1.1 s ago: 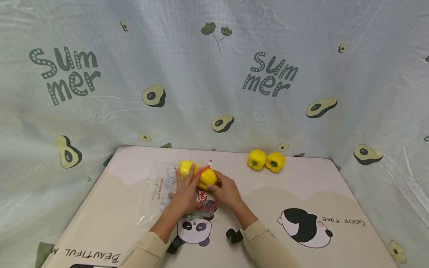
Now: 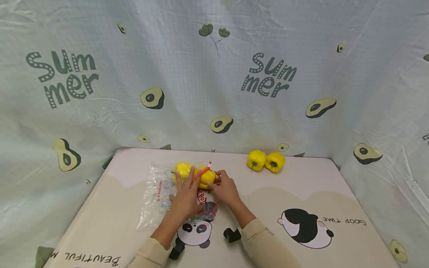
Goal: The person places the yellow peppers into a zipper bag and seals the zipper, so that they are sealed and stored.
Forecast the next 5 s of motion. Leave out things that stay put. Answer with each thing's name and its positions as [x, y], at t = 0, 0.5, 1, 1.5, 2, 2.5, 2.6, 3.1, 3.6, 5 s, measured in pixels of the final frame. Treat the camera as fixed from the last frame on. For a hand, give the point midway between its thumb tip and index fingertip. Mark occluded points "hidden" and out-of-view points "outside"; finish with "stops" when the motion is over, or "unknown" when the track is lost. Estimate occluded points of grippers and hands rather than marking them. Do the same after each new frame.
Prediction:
yellow bell pepper: [183, 173] [180, 173] [179, 173] [176, 173] [171, 174] stops
yellow bell pepper: [205, 177] [203, 176] [201, 176] [197, 174] [192, 173] stops
right hand: [209, 179] [207, 177] [204, 181] [203, 180] [201, 182] [203, 181] [206, 181] [225, 169] [249, 160] [278, 161]

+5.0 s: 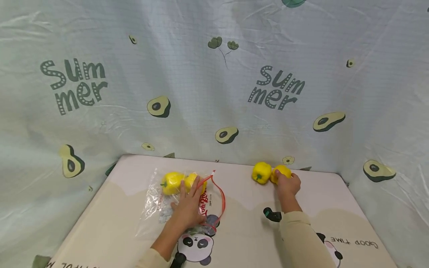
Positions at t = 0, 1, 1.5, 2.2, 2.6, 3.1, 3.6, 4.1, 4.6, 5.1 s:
yellow bell pepper: [281, 175] [281, 179] [277, 181] [264, 185] [253, 189] [237, 196] [223, 198] [222, 195] [216, 197] [210, 203]
right hand: [284, 173] [284, 176] [278, 178] [265, 181] [254, 186] [237, 191] [223, 193] [222, 190] [217, 191] [209, 197]

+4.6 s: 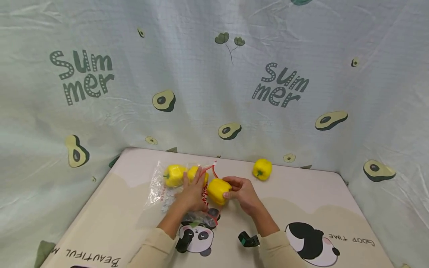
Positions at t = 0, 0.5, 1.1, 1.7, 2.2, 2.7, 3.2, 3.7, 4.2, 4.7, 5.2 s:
yellow bell pepper: [219, 191] [212, 198] [210, 199] [206, 199] [202, 198] [200, 196] stops
right hand: [219, 186] [211, 192] [208, 194] [205, 195] [201, 195] [200, 196] [197, 195] [200, 194] [227, 174] [251, 167] [264, 167]

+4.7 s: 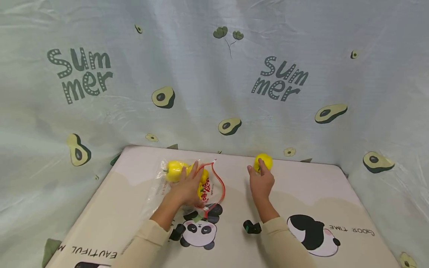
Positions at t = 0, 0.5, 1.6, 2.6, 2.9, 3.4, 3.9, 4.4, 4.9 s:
yellow bell pepper: [263, 163] [263, 163] [264, 163] [260, 164] [256, 167] [248, 174] [238, 182] [223, 191] [218, 194]
right hand: [251, 162] [265, 162] [264, 161] [261, 163] [258, 166] [251, 172] [238, 180] [224, 188] [219, 191]

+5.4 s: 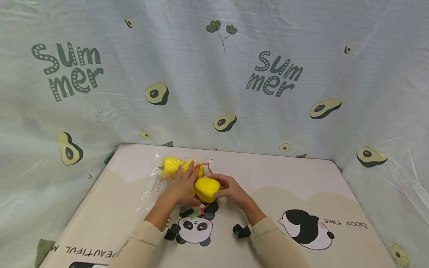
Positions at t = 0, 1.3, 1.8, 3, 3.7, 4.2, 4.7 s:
yellow bell pepper: hidden [171, 183] [168, 183] [163, 185] [162, 185] [159, 186] [157, 187]
yellow bell pepper: [207, 189] [203, 192] [199, 189] [199, 188] [188, 186] [180, 185] [177, 185]
right hand: [208, 186] [201, 189] [199, 188] [195, 186] [194, 186] [193, 187] [196, 191]

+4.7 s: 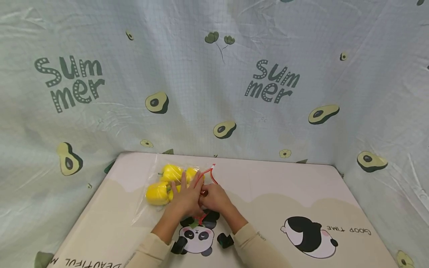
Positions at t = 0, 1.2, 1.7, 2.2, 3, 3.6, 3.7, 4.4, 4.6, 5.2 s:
yellow bell pepper: [177, 193] [191, 191] stops
left hand: [202, 196] [201, 168] [208, 160] [206, 162] [204, 161] [203, 161] [204, 160] [206, 159] stops
right hand: [196, 198] [210, 164] [210, 163] [209, 163] [207, 164] [206, 166] [208, 166] [209, 168] [210, 168] [211, 171]

